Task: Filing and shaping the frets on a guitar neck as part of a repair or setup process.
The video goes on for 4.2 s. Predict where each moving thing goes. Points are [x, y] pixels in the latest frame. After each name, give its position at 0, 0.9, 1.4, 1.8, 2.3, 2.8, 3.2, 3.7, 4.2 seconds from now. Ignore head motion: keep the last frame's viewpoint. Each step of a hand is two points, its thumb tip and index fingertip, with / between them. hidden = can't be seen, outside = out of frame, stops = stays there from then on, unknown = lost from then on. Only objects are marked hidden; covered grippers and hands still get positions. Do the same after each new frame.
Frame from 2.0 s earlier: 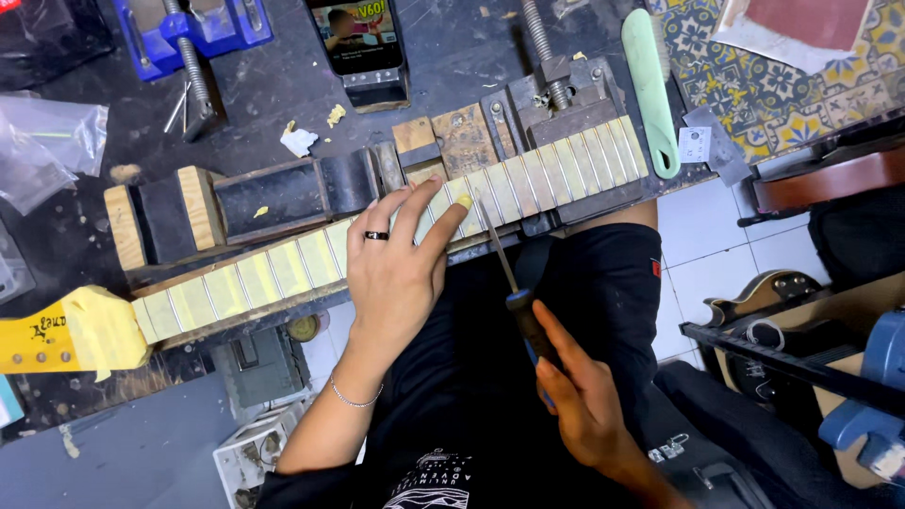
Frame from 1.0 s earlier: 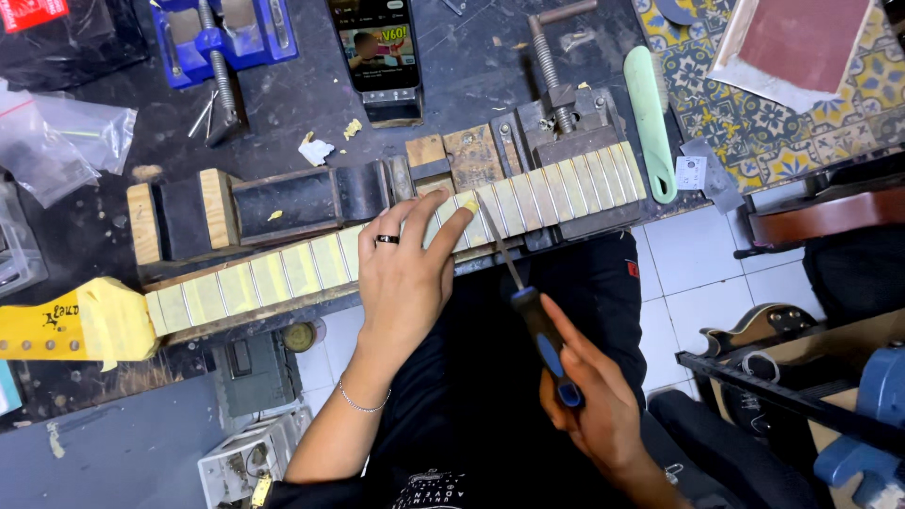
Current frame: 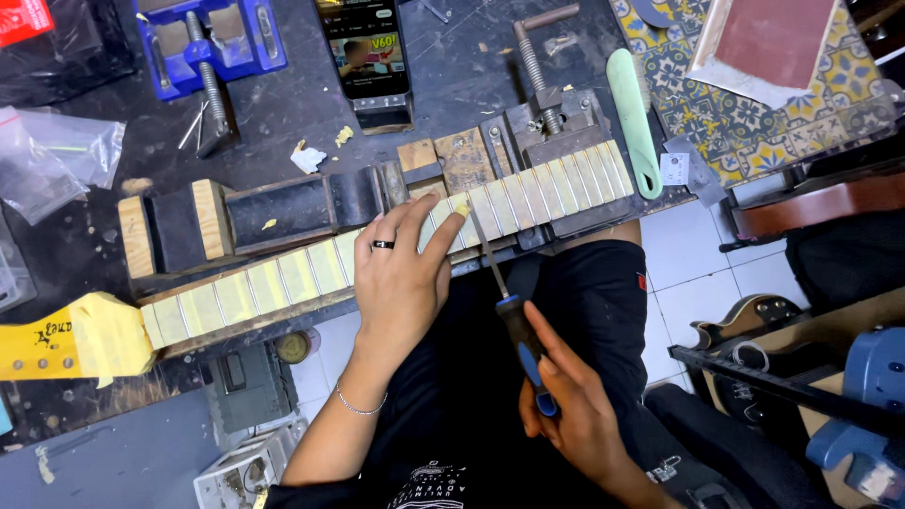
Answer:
metal file with blue and black handle: [509, 305] [509, 261] [523, 269] [518, 264] [593, 243] [689, 159] [628, 72] [593, 60] [573, 79]
left hand: [434, 253]/[458, 219] [454, 230]/[454, 200] [438, 315]/[437, 286] [417, 283]/[403, 309] [398, 288]/[391, 310] [373, 311]/[371, 310] [364, 330]/[349, 315] [360, 343]/[361, 349] [359, 335]/[356, 334]
right hand: [541, 360]/[526, 304] [536, 321]/[529, 267] [544, 330]/[542, 274] [541, 327]/[538, 273] [606, 315]/[615, 260] [664, 233]/[691, 183] [601, 154]/[629, 98] [574, 137]/[592, 90] [558, 155]/[571, 108]

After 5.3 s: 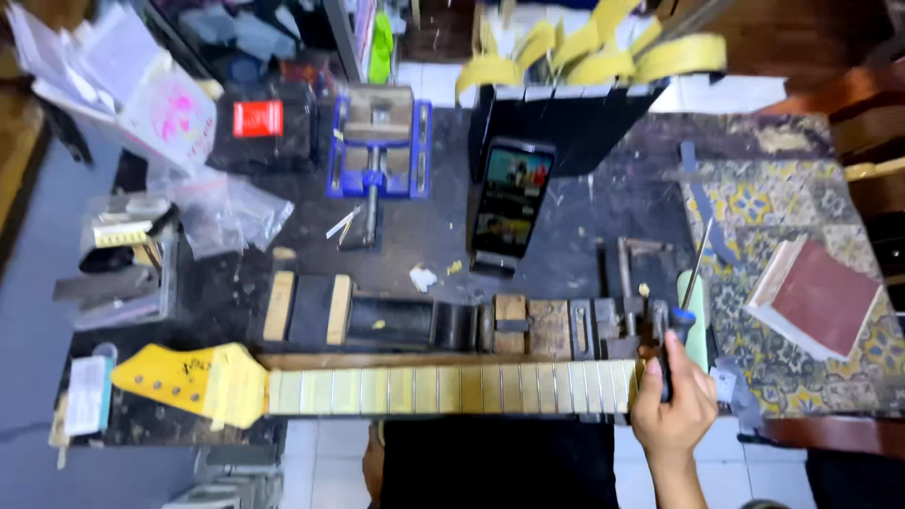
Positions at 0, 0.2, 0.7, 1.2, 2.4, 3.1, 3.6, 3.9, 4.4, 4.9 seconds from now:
metal file with blue and black handle: [682, 317] [671, 313] [677, 305] [688, 327] [585, 505] [556, 496] [540, 508] [553, 472] [544, 460] [538, 470]
left hand: [394, 444]/[380, 431] [397, 464]/[388, 455] [389, 459]/[384, 467] [401, 411]/[395, 429] [514, 418]/[521, 382] [487, 405]/[519, 407] [477, 403]/[523, 416] stops
right hand: [655, 364]/[672, 336] [651, 359]/[661, 331] [655, 349]/[666, 321] [673, 379]/[690, 339] outside outside/[573, 505] outside outside/[568, 478] outside/[560, 467] outside/[551, 485]

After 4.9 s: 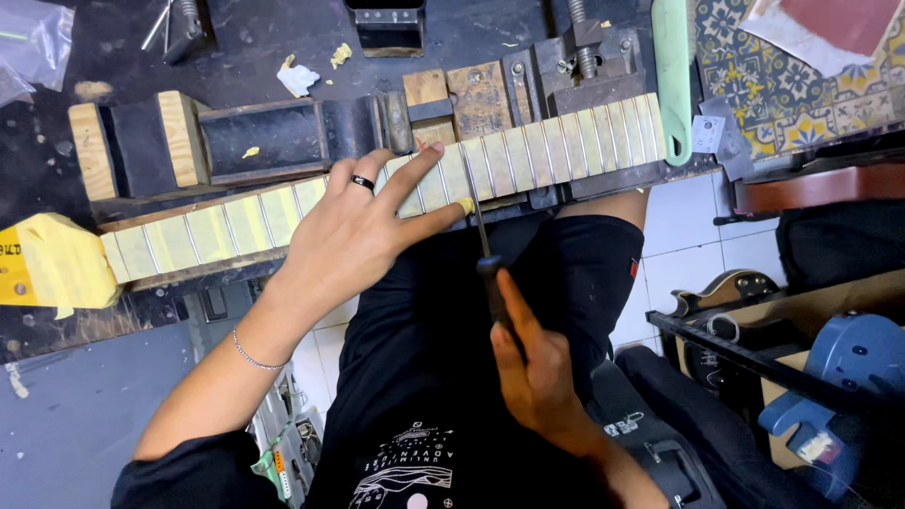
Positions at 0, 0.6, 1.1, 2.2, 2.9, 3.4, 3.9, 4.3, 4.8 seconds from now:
metal file with blue and black handle: [489, 266] [492, 277] [494, 281] [493, 268] [487, 241] [500, 264] [487, 226] [488, 229] [502, 248]
left hand: [400, 208]/[454, 206] [394, 203]/[457, 205] [398, 207]/[458, 206] [404, 208]/[446, 169] [407, 207]/[445, 163] [410, 202]/[448, 160] [408, 205]/[445, 161] [407, 208]/[442, 159] [410, 213]/[434, 164]
right hand: [499, 332]/[506, 278] [504, 341]/[508, 289] [504, 346]/[506, 294] [512, 330]/[510, 273] [512, 302]/[506, 242] [536, 320]/[518, 269] [522, 281]/[506, 229] [523, 284]/[507, 231] [508, 320]/[516, 256]

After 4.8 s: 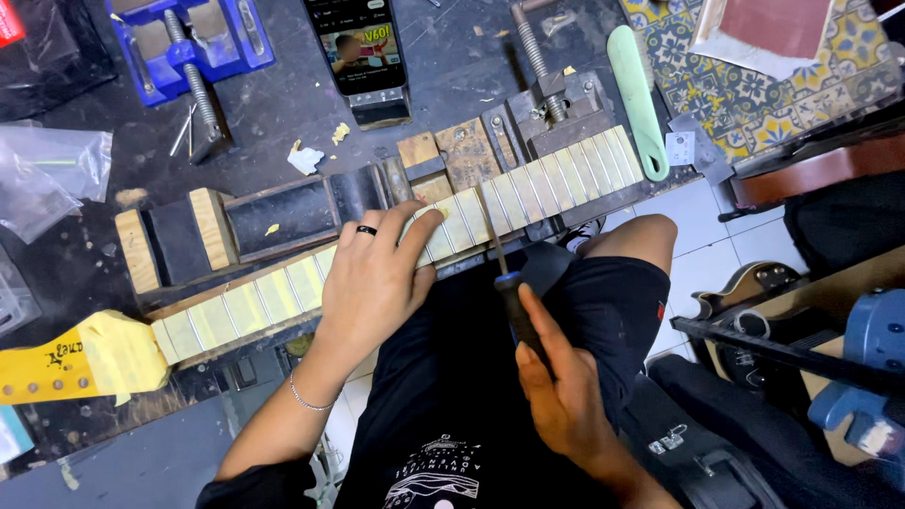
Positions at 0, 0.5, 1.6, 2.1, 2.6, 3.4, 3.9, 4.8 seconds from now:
metal file with blue and black handle: [508, 283] [494, 311] [494, 299] [484, 276] [498, 310] [501, 314] [486, 278] [498, 312]
right hand: [524, 349]/[522, 288] [500, 368]/[500, 325] [507, 361]/[508, 310] [498, 340]/[498, 287] [512, 375]/[514, 323] [515, 376]/[516, 328] [497, 338]/[500, 287] [514, 377]/[515, 322]

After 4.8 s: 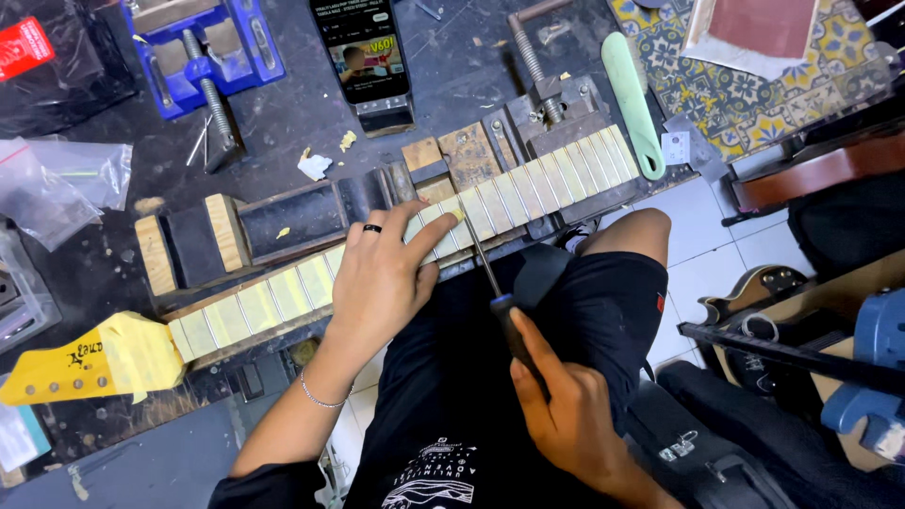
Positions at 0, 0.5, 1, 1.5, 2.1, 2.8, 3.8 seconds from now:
metal file with blue and black handle: [502, 304] [497, 290] [489, 275] [500, 304] [489, 277] [479, 261] [499, 301]
right hand: [518, 367]/[519, 313] [511, 351]/[512, 299] [503, 335]/[504, 286] [512, 366]/[513, 318] [499, 338]/[498, 289] [483, 320]/[479, 271] [512, 361]/[512, 312]

